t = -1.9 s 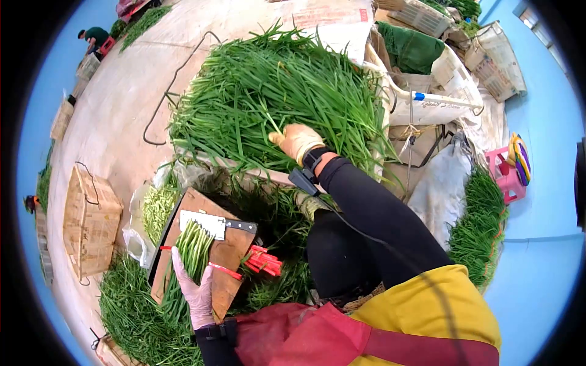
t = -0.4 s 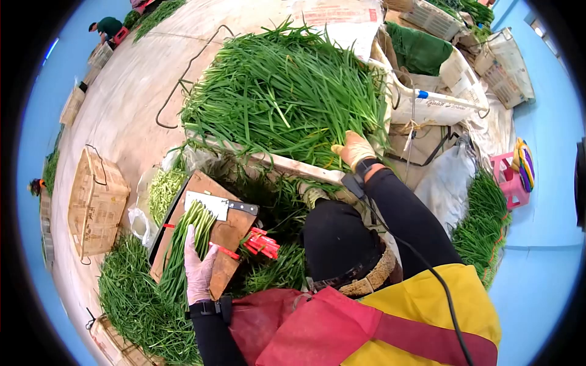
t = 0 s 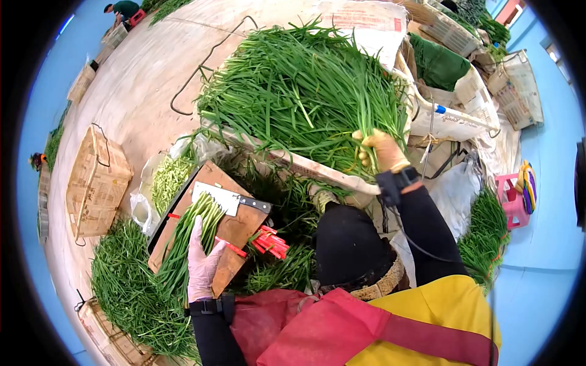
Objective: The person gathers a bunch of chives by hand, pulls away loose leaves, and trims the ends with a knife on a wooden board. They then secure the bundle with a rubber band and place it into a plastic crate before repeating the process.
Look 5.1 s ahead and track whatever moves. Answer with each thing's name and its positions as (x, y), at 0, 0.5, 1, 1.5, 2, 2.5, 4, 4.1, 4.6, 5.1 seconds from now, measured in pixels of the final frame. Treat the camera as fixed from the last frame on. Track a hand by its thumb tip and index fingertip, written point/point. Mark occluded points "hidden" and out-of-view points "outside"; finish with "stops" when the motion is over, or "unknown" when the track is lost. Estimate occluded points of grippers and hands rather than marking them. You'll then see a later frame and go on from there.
bunch of green chives: (366, 114) (293, 77) (334, 83) (371, 106) (365, 93) (362, 90) (354, 79) (354, 79) (338, 90) (328, 117)
left hand: (223, 242)/(200, 215) (227, 240)/(205, 213) (226, 241)/(204, 213) (227, 243)/(206, 214) (228, 244)/(206, 214) (231, 242)/(212, 212) (238, 234)/(222, 207) (256, 220)/(246, 196) (372, 134)/(369, 131) (356, 145)/(359, 144)
right hand: (364, 137)/(356, 132) (298, 105)/(308, 86) (356, 116)/(352, 106) (363, 158)/(381, 128) (391, 121)/(393, 108) (372, 129)/(394, 102) (383, 112)/(390, 93) (382, 112)/(390, 95) (362, 133)/(371, 97) (405, 134)/(399, 117)

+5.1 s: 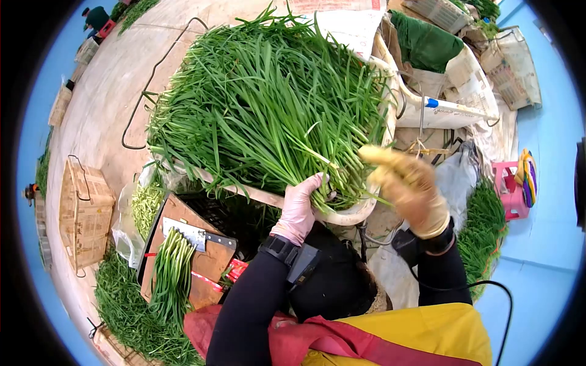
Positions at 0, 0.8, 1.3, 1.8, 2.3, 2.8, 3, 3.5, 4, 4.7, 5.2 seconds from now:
bunch of green chives: (282, 142) (278, 137) (269, 139) (267, 147) (270, 147) (257, 146) (262, 147) (265, 139) (261, 139) (268, 123) (307, 119)
left hand: (319, 175)/(324, 171) (318, 183)/(319, 178) (296, 195)/(299, 188) (284, 197)/(289, 188) (277, 181)/(288, 172) (292, 184)/(304, 178) (290, 183)/(299, 175) (289, 187)/(292, 178) (278, 193)/(283, 180) (291, 211)/(268, 182) (230, 235)/(225, 211)
right hand: (378, 175)/(369, 151) (326, 190)/(316, 170) (341, 159)/(334, 150) (292, 201)/(301, 199) (308, 212)/(311, 198) (283, 229)/(288, 232) (299, 236)/(297, 239) (293, 189)/(293, 175) (333, 167)/(343, 128) (255, 217)/(261, 170) (324, 201)/(301, 173)

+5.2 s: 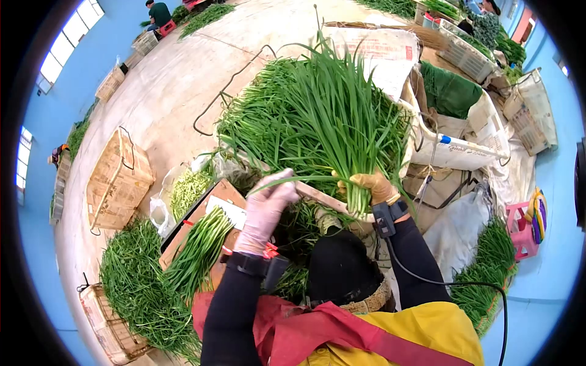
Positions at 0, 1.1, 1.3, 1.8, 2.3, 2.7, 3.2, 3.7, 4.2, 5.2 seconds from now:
bunch of green chives: (350, 128) (370, 143) (368, 144) (371, 133) (413, 115) (403, 122) (413, 138) stops
bunch of green chives: hidden hidden hidden (352, 144) (371, 130) (361, 143) (361, 133) (341, 138) (336, 132) (341, 135)
left hand: (291, 184)/(291, 170) (358, 205)/(350, 198) (356, 205)/(346, 201) (343, 180)/(347, 179) (361, 169)/(368, 172) (346, 165)/(356, 174) (356, 163)/(358, 162) (344, 170)/(346, 174) (339, 159)/(344, 167) (356, 162)/(357, 162)
right hand: (355, 175)/(342, 161) (374, 172)/(367, 170) (368, 175)/(360, 174) (376, 166)/(372, 153) (418, 148)/(416, 138) (416, 159)/(431, 130) (372, 170)/(390, 150) (366, 168)/(380, 143) (370, 163)/(375, 144) (383, 166)/(381, 148)

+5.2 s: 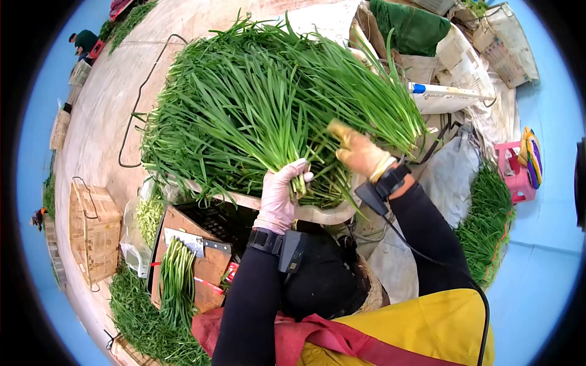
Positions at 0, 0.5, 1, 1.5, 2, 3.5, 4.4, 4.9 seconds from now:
bunch of green chives: (267, 126) (252, 132) (243, 138) (235, 139) (253, 138) (186, 226) (162, 319) (199, 365)
left hand: (297, 160)/(300, 157) (266, 172)/(271, 167) (263, 179)/(267, 175) (261, 181)/(265, 175) (277, 182)/(271, 167) (246, 293)/(233, 275) outside outside
right hand: (339, 149)/(332, 123) (292, 158)/(306, 163) (290, 188)/(302, 170) (291, 169)/(294, 168) (288, 219)/(290, 201) (284, 313)/(272, 269) (245, 357)/(219, 332) outside/(234, 365)

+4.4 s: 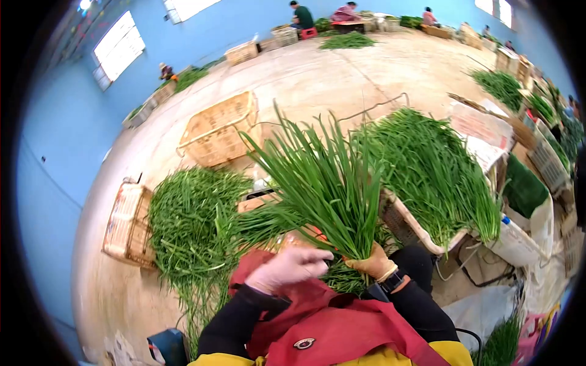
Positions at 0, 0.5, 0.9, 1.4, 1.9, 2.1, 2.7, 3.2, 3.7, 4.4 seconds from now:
bunch of green chives: (334, 194) (288, 245) (275, 256) (275, 260) (286, 247) (287, 248) (292, 241) stops
loose chive leaves: hidden hidden hidden (181, 282) (159, 302) (171, 306) (190, 298) (175, 314) (161, 314) (171, 299)
left hand: (325, 267)/(330, 252) (222, 216)/(231, 218) (188, 244)/(196, 243) (120, 277)/(127, 271) (112, 305)/(113, 295) (150, 297)/(157, 295) (156, 289)/(167, 284) (164, 306)/(166, 297) (153, 306)/(152, 299) (166, 295)/(171, 290)
right hand: (347, 262)/(348, 236) (323, 292)/(316, 268) (316, 301)/(308, 274) (321, 293)/(316, 269) (327, 286)/(323, 270) (326, 286)/(321, 271) (330, 283)/(325, 267) stops

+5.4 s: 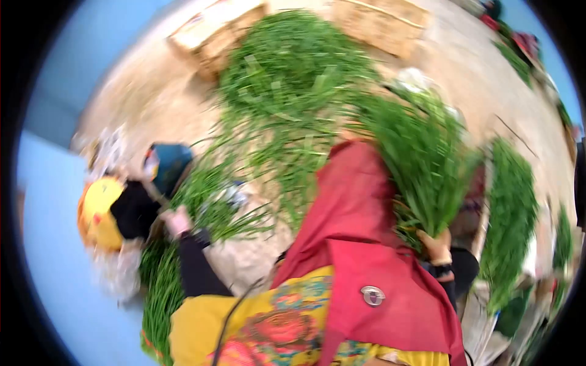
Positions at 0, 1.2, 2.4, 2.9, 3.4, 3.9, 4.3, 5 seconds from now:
bunch of green chives: (423, 169) (440, 173) (441, 166) (384, 179) (374, 177) (393, 189) (389, 192) (362, 179)
left hand: (178, 204)/(174, 210) (449, 183)/(449, 180) (480, 200)/(473, 197) (370, 127)/(375, 128) (356, 126)/(364, 123) (378, 152)/(367, 154) (373, 165)/(366, 166) (321, 141)/(316, 148)
right hand: (419, 231)/(426, 217) (425, 252)/(432, 227) (421, 254)/(418, 232) (441, 229)/(447, 211) (419, 207)/(422, 198) (435, 219)/(434, 207) (421, 231)/(424, 230) (435, 229)/(437, 228)

